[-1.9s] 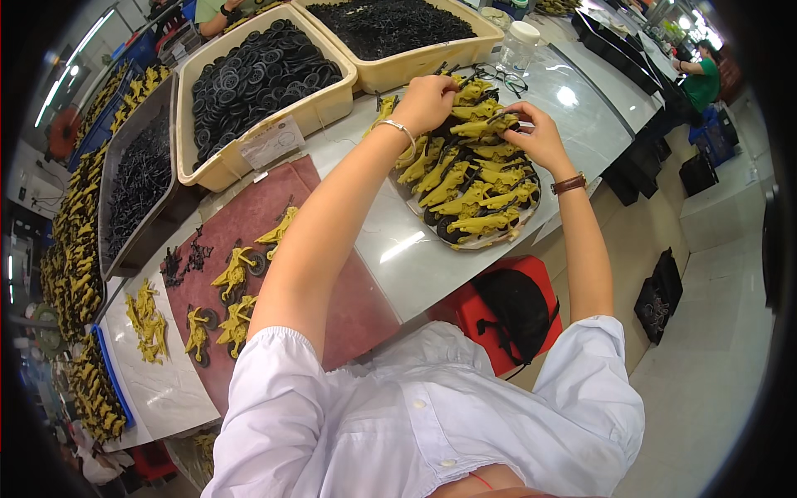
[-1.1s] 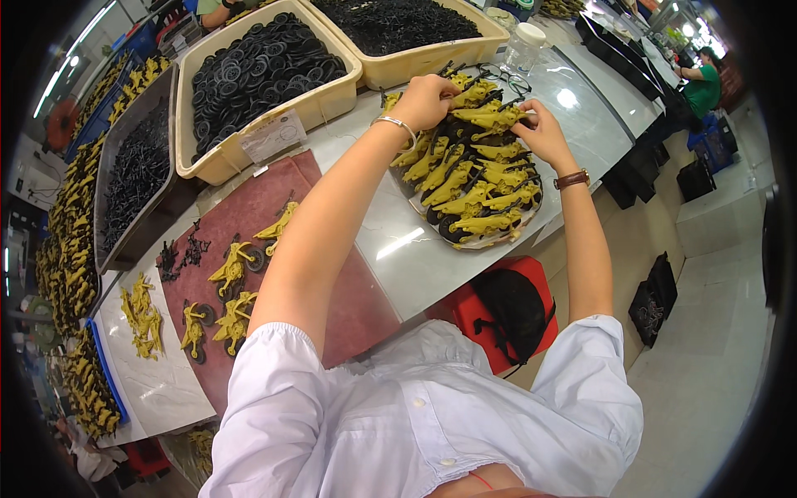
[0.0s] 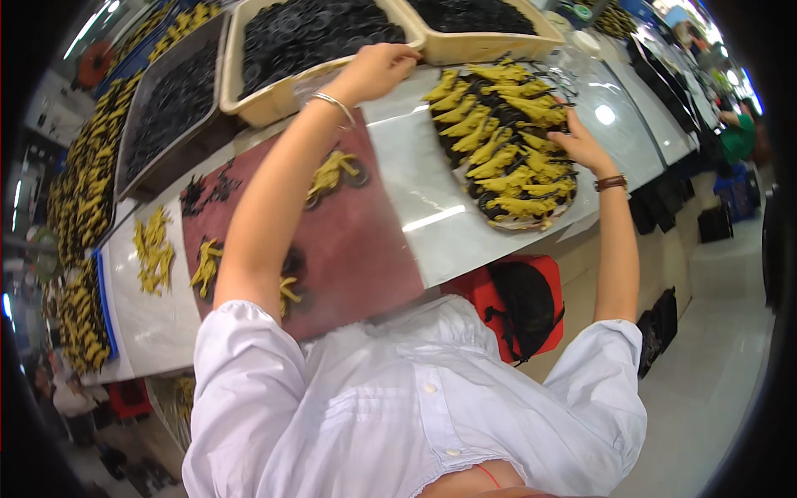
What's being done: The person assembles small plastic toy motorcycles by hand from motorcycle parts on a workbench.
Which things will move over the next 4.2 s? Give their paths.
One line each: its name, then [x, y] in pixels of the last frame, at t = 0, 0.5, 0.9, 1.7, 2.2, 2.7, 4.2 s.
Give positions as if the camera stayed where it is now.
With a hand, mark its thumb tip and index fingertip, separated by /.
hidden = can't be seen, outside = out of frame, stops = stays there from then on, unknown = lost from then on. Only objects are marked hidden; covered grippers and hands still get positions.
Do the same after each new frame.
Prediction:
yellow toy motorcycle: [334, 172] [334, 172] [323, 180] [557, 127] [542, 132] hidden hidden
yellow toy motorcycle: [266, 203] [267, 200] [274, 186] [290, 198] [255, 173] [232, 262] [336, 244]
yellow toy motorcycle: [258, 262] [258, 262] [258, 262] [258, 262] [258, 262] [271, 255] [567, 162]
left hand: [411, 64]/[415, 59] [275, 198]/[262, 178] [273, 195]/[271, 182] [289, 208]/[285, 194] [259, 185]/[257, 175] [237, 270]/[235, 245] [338, 264]/[341, 234]
right hand: [551, 135]/[554, 100] [392, 139]/[393, 117] [333, 172]/[350, 142] [571, 135]/[594, 114] [572, 125]/[587, 110] [283, 279]/[287, 232] [589, 171]/[586, 129]

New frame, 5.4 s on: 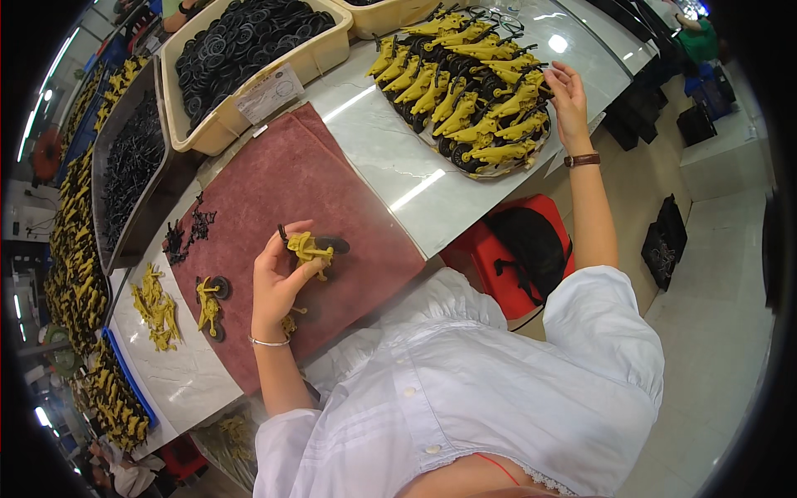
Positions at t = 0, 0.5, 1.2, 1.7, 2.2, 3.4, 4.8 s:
yellow toy motorcycle: [310, 248] [297, 244] [216, 237] [216, 299] [228, 299] [410, 39] [404, 42]
yellow toy motorcycle: [523, 97] [524, 95] [492, 110] hidden hidden hidden hidden
yellow toy motorcycle: [290, 324] [290, 324] [290, 324] [281, 321] [252, 325] [419, 62] [422, 60]
yellow toy motorcycle: [209, 305] [209, 305] [209, 305] [214, 311] [230, 311] hidden hidden
left hand: [323, 263]/[312, 229] [312, 258]/[301, 227] [230, 250]/[221, 235] [234, 311]/[198, 291] [244, 318]/[226, 288] [399, 32]/[394, 35] [395, 54]/[390, 55]
right hand: [547, 75]/[551, 65] [556, 87]/[556, 81] [399, 198]/[399, 177] [300, 310]/[275, 282] [269, 316]/[249, 294] [444, 50]/[436, 36] [453, 30]/[436, 17]

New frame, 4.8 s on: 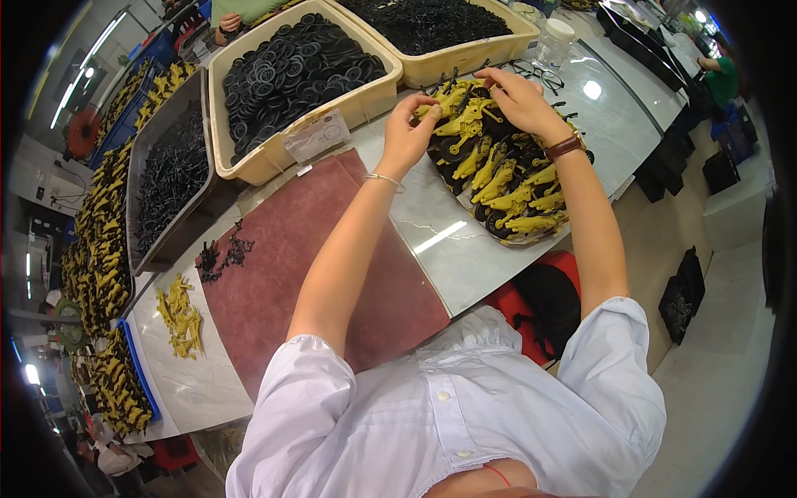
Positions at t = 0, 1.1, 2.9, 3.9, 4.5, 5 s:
yellow toy motorcycle: [466, 121] [462, 114] [457, 124] [449, 121] [457, 122] [457, 127]
left hand: [440, 112]/[435, 112] [424, 120]/[430, 111] [450, 141]/[436, 132] [444, 136]/[433, 131] [456, 134]/[440, 121] [434, 116]/[432, 105]
right hand: [497, 91]/[481, 75] [492, 109]/[494, 90] [500, 116]/[499, 106] [500, 118]/[505, 114] [493, 113]/[494, 99] [459, 102]/[486, 100]

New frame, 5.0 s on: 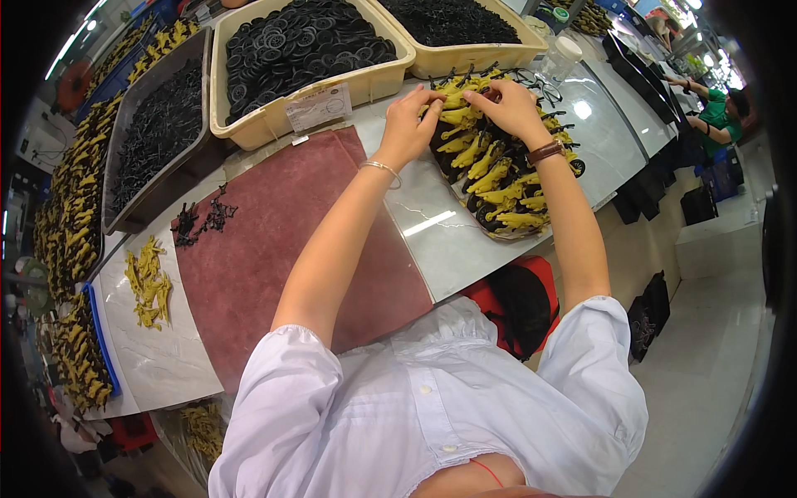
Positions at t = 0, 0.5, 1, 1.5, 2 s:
left hand: [441, 106]/[439, 96] [448, 109]/[445, 93] [445, 113]/[452, 99] [457, 107]/[451, 85] [436, 86]/[441, 73]
right hand: [466, 97]/[490, 101] [477, 92]/[491, 96] [482, 83]/[493, 79] [540, 105]/[532, 99] [559, 189]/[547, 177]

